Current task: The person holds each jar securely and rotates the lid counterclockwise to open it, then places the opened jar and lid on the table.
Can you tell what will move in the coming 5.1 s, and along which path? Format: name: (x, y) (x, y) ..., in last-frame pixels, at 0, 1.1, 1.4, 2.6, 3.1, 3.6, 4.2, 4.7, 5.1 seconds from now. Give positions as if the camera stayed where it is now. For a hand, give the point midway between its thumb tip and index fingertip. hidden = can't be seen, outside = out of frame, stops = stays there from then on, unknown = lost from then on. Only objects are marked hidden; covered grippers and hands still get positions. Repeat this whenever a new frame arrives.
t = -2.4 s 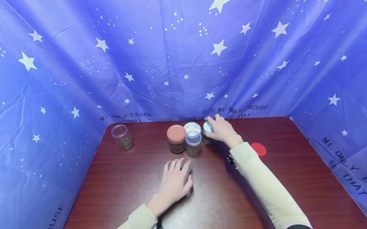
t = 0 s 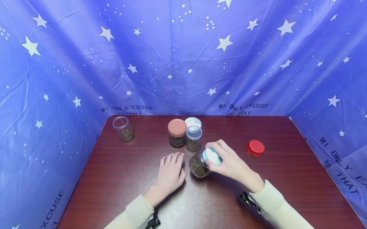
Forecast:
mint green lid: (212, 157) (207, 153) (206, 155) (197, 154) (198, 156) (197, 155) (197, 155) (197, 159) (197, 156)
left hand: (187, 162) (204, 160) (206, 161) (201, 160) (202, 162) (201, 162) (201, 162) (202, 165) (201, 162)
right hand: (212, 156) (207, 151) (205, 153) (209, 148) (198, 153) (195, 157) (196, 157) (196, 162) (193, 156)

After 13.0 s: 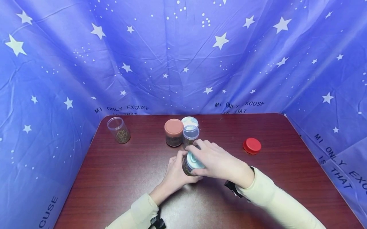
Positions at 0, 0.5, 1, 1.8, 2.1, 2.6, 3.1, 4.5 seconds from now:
mint green lid: (196, 160) (195, 158) (196, 160) (199, 158) (206, 153) (220, 145) (234, 143) (237, 145)
right hand: (195, 162) (195, 159) (198, 164) (202, 161) (208, 155) (223, 146) (235, 143) (235, 143)

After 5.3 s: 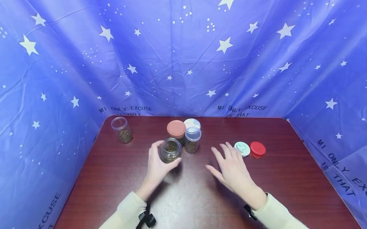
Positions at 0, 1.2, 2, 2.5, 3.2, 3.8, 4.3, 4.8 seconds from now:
short round glass jar of dried herbs: (170, 151) (141, 135) stops
left hand: (176, 151) (146, 136) (143, 137) (141, 138) (166, 138) (184, 155) (184, 158) (184, 159)
right hand: (215, 156) (217, 161) (217, 163) (216, 164) (214, 160) (213, 157) (209, 149) (196, 134)

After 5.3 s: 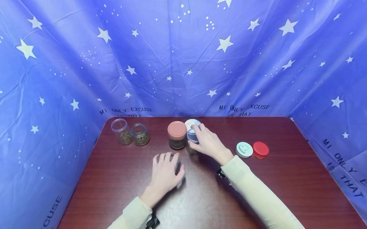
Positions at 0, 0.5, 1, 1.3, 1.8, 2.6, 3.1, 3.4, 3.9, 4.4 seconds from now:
clear plastic jar with translucent lid: (193, 142) (198, 145) (200, 154) (199, 161) (199, 164) (199, 161) (200, 160) (200, 161) (199, 160) (195, 161)
left hand: (185, 160) (182, 160) (181, 159) (182, 158) (182, 158) (200, 162) (205, 163) stops
right hand: (196, 135) (200, 138) (204, 146) (204, 153) (207, 158) (207, 154) (206, 155) (206, 156) (204, 154) (202, 155)

